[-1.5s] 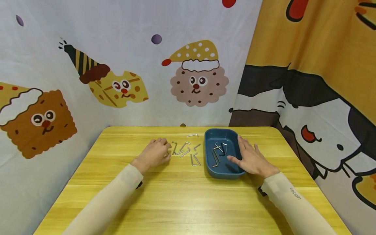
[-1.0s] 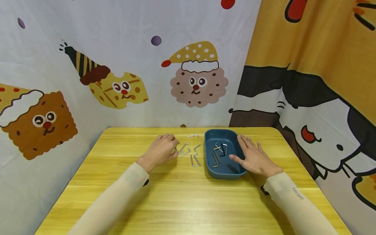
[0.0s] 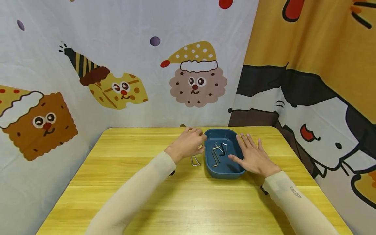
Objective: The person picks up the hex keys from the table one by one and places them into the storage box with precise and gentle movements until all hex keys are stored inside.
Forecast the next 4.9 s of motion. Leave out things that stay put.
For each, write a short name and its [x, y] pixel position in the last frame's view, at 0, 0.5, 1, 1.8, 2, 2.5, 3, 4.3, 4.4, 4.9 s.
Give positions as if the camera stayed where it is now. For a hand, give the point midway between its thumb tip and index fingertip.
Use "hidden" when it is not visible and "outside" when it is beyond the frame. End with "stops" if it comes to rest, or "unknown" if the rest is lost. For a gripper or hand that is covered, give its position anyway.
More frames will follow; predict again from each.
left hand: [206, 146] [219, 147] [225, 149] [230, 155] [229, 155] [221, 149] [211, 143] [177, 149] stops

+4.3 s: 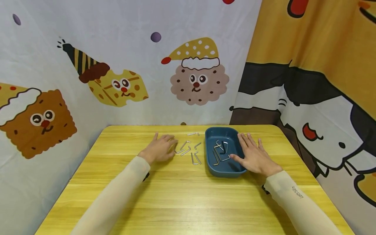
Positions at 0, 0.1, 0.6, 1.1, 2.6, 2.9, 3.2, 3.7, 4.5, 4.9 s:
long silver hex key: [176, 147] [176, 147] [175, 147] [171, 149] [168, 150] [168, 150] [168, 150] [173, 148] [184, 147] [190, 147]
left hand: [177, 147] [177, 147] [177, 149] [172, 152] [171, 154] [171, 153] [171, 152] [175, 149] [187, 148] [192, 147]

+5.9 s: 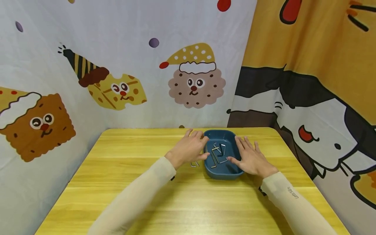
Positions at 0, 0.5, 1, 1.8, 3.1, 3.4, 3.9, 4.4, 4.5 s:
long silver hex key: [206, 148] [217, 148] [224, 149] [228, 150] stops
thin silver hex key: [191, 136] [191, 136] [191, 136] [191, 136] [188, 136] [179, 137] [171, 142] [168, 145] [168, 145]
left hand: [210, 148] [220, 149] [226, 150] [219, 144] [190, 143] [178, 141] [171, 147] stops

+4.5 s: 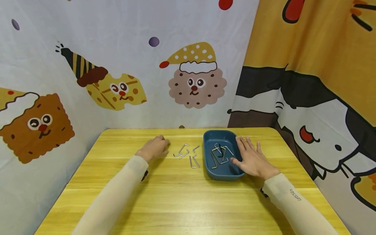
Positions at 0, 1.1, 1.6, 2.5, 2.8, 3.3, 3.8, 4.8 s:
thin silver hex key: [168, 146] [167, 146] [167, 146] [167, 147] [167, 148] [170, 147] [181, 144] [207, 143]
left hand: [169, 149] [169, 148] [169, 149] [167, 149] [165, 149] [169, 147] [181, 144] [210, 143]

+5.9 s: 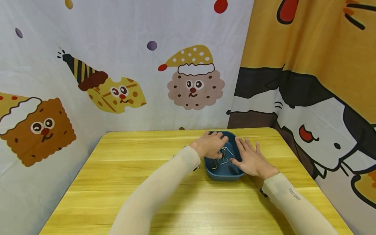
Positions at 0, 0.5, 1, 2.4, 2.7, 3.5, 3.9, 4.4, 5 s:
thin silver hex key: [222, 149] [216, 158] stops
small silver hex key: [183, 148] [183, 148] [183, 148] [183, 148] [183, 148] [182, 147] [176, 148] stops
left hand: [226, 149] [221, 147] [211, 144] [181, 153] [183, 151] [181, 153] [177, 153] stops

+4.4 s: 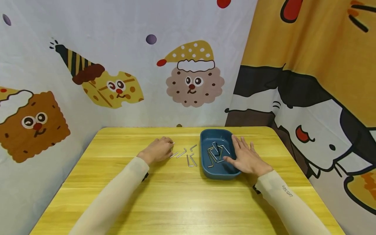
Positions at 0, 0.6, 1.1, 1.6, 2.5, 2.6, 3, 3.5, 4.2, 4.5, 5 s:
small silver hex key: [172, 147] [172, 147] [173, 147] [172, 147] [176, 147] [177, 147] [184, 146] [193, 148] [208, 148] [211, 148] [219, 148]
left hand: [173, 152] [175, 149] [174, 150] [174, 149] [178, 146] [179, 146] [187, 146] [195, 148] [209, 150] [214, 150] [222, 147]

